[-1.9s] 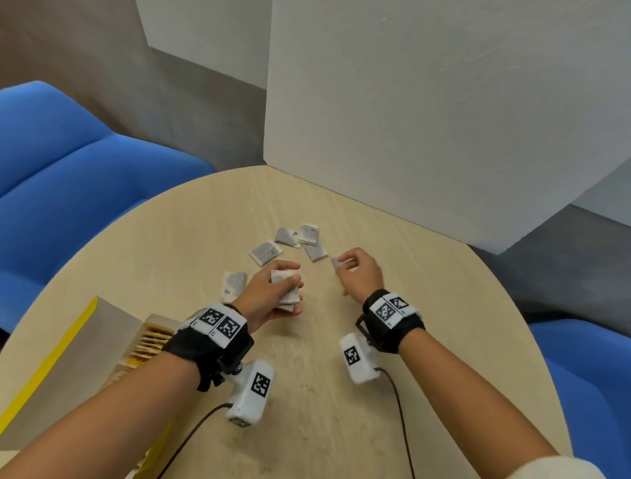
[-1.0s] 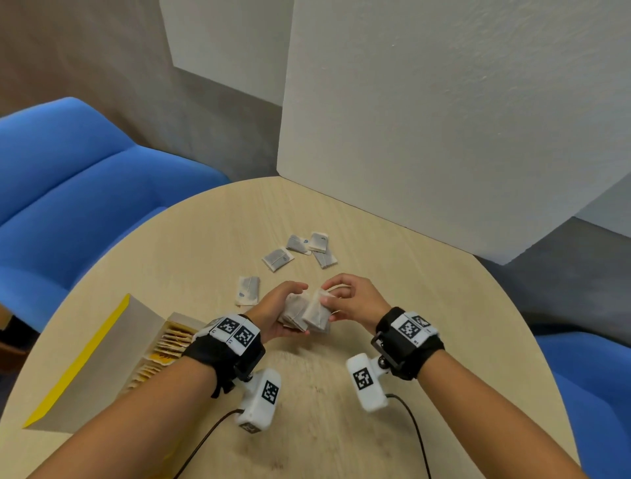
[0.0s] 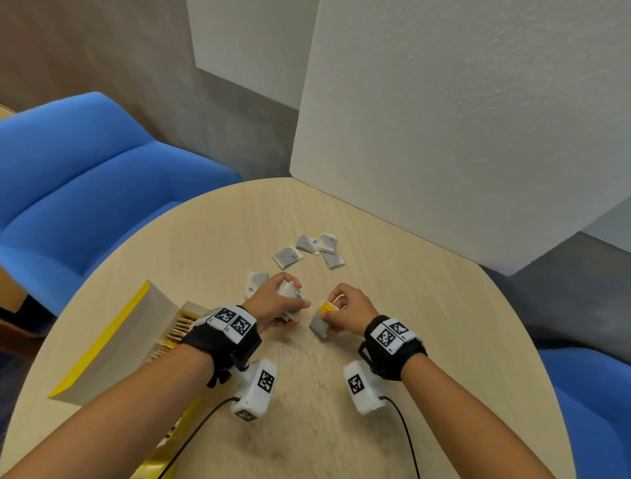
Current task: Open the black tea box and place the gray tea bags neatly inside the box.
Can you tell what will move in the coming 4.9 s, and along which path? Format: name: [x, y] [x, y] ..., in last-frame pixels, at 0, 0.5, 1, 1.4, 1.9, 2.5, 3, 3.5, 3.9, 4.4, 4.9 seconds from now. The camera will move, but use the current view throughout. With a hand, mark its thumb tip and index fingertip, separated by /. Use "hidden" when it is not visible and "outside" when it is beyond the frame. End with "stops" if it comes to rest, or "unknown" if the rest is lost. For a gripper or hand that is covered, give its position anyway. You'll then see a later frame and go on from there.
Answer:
open yellow tea box: [150, 346] [150, 346] [150, 346] [150, 346] [150, 346] [150, 346] [150, 346] [150, 346] [150, 346] [142, 387] [140, 387]
stack of gray tea bags: [289, 298] [309, 307] [317, 313] [320, 329] [320, 328] [317, 307] [226, 299] [207, 313] [211, 311] [203, 333] [198, 337]
left hand: [312, 303]/[301, 290] [334, 307]/[328, 291] [325, 335]/[329, 275] [313, 350]/[327, 292] [305, 339]/[315, 302] [296, 318]/[311, 280] [214, 323]/[210, 244] [196, 345]/[192, 268] [196, 335]/[216, 295] [121, 330]/[154, 313] [122, 329]/[140, 324]
right hand: [322, 315]/[328, 305] [317, 284]/[319, 283] [324, 325]/[321, 293] [312, 344]/[319, 326] [313, 339]/[318, 312] [302, 321]/[312, 303] [213, 327]/[230, 304] [183, 347]/[196, 306] [189, 340]/[206, 314] [199, 350]/[207, 319] [204, 360]/[206, 321]

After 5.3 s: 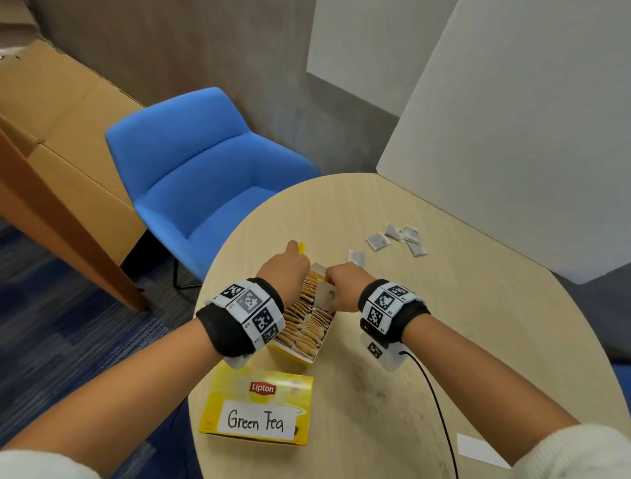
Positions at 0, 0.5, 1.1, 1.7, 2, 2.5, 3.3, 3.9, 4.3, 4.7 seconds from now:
right hand: [326, 303]/[329, 287] [326, 288]/[325, 283] [331, 305]/[333, 295] [328, 300]/[330, 293] [327, 304]/[330, 296] [327, 301]/[333, 297] [333, 282]/[335, 284] [326, 297]/[337, 301] [308, 306]/[317, 302] [313, 304]/[327, 300]

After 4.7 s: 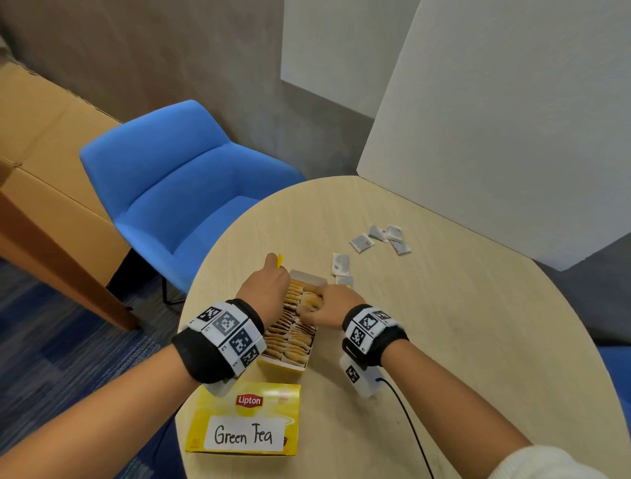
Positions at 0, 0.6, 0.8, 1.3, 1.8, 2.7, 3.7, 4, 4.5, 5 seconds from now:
open yellow tea box: [292, 326] [290, 327] [289, 326] [285, 324] [288, 320] [279, 325] [276, 326] [271, 322] [245, 289] [245, 289]
left hand: [272, 291]/[279, 283] [274, 292]/[278, 285] [276, 293]/[278, 287] [271, 291]/[276, 286] [267, 291]/[278, 284] [264, 289]/[274, 283] [277, 277]/[301, 272] [273, 276]/[298, 274] [398, 221]/[412, 216] [367, 232]/[364, 223]
right hand: [298, 310]/[313, 306] [300, 306]/[308, 308] [297, 310]/[305, 305] [287, 325]/[301, 315] [270, 325]/[300, 316] [276, 355]/[294, 301] [279, 337]/[292, 314] [277, 342]/[285, 294] [414, 244]/[412, 240] [402, 228]/[406, 242]

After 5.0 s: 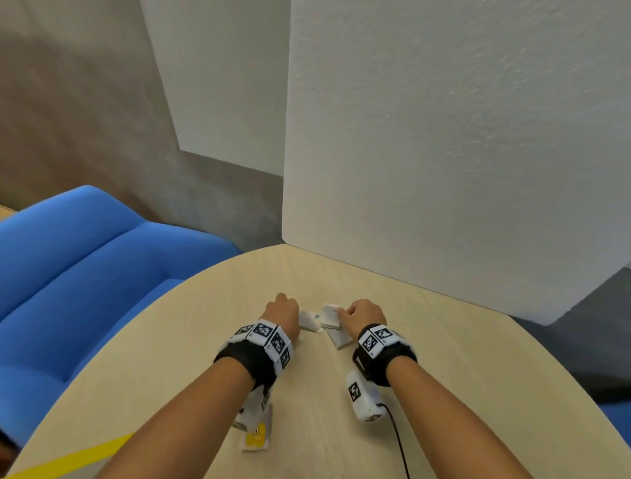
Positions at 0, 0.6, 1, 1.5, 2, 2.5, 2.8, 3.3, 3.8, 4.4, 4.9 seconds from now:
open yellow tea box: [79, 466] [79, 466] [79, 466] [79, 466] [79, 466] [79, 466] [79, 466] [79, 466] [79, 466] [79, 466] outside
gray tea bag: [309, 321] [308, 325] [317, 320] [308, 364] [288, 352] [293, 361] [287, 357] [258, 404] outside outside outside
gray tea bag: [330, 316] [344, 307] [334, 312] hidden hidden hidden hidden hidden hidden hidden hidden
gray tea bag: [339, 337] [339, 337] [339, 337] [339, 337] [335, 335] [296, 352] hidden hidden hidden hidden hidden
left hand: [292, 324]/[290, 310] [307, 316]/[300, 309] [317, 318]/[319, 313] [308, 353]/[311, 344] [294, 341]/[291, 333] [289, 346]/[294, 341] [286, 359]/[287, 334] [258, 396]/[270, 357] outside/[139, 375] outside outside/[159, 470]
right hand: [338, 308]/[347, 326] [338, 307]/[346, 295] [332, 310]/[332, 310] [306, 358]/[316, 334] [332, 341]/[346, 336] [298, 357]/[306, 348] [283, 357]/[298, 349] [243, 442]/[246, 360] outside/[151, 435] outside/[196, 463] outside/[191, 465]

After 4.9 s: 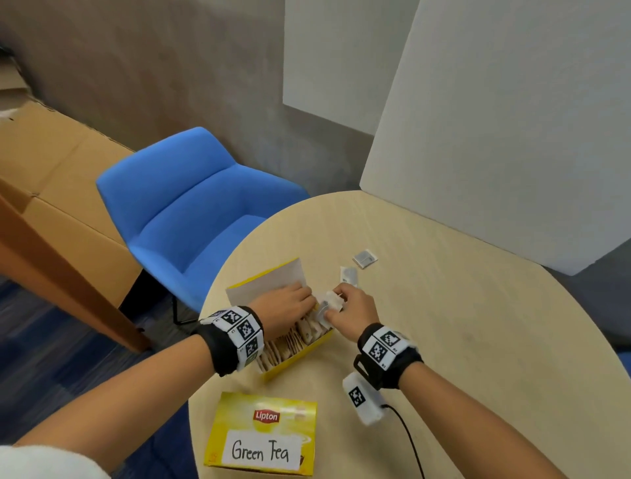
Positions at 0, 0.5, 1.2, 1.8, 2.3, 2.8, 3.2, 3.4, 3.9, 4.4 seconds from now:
gray tea bag: [329, 304] [326, 297] [317, 289] [339, 282] [338, 289] [344, 288] [321, 296] [316, 313] hidden hidden
left hand: [291, 313]/[306, 304] [304, 307]/[307, 303] [292, 308]/[298, 303] [299, 316]/[318, 289] [302, 313]/[319, 305] [306, 320]/[322, 302] [307, 325]/[317, 313] [303, 328]/[307, 323] [302, 334]/[309, 322] [300, 336]/[308, 315]
right hand: [329, 310]/[331, 300] [326, 300]/[326, 290] [318, 291]/[318, 283] [333, 287]/[339, 278] [334, 294]/[337, 284] [339, 290]/[344, 282] [319, 299]/[322, 294] [318, 323]/[312, 312] [315, 309]/[313, 303] [318, 316]/[315, 308]

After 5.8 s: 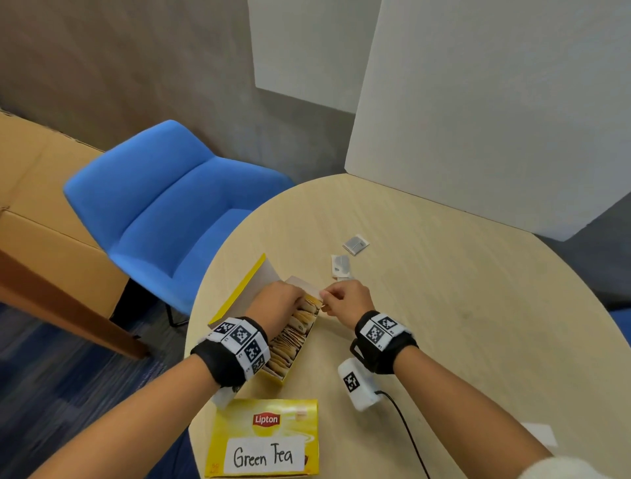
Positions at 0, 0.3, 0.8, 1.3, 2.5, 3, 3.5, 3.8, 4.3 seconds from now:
open yellow tea box: [278, 328] [271, 325] [268, 308] [263, 312] [273, 338] stops
gray tea bag: [341, 266] [341, 266] [341, 266] [341, 266] [349, 249] [355, 243] hidden hidden hidden
gray tea bag with yellow tag: [347, 286] [347, 286] [347, 286] [343, 285] [344, 257] [359, 243] [362, 250] [382, 230] [375, 242]
left hand: [295, 298]/[297, 304] [297, 306]/[301, 306] [322, 340]/[320, 298] [309, 358]/[302, 324] [322, 268]/[334, 250] [336, 227]/[343, 225] [348, 248]/[342, 249] [353, 234]/[352, 231] [338, 239]/[347, 236]
right hand: [321, 293]/[320, 298] [320, 299]/[318, 308] [357, 279]/[359, 279] [336, 287]/[352, 287] [344, 263]/[349, 249] [359, 251]/[361, 240] [353, 260]/[356, 252] [377, 238]/[382, 228] [369, 241]/[366, 234]

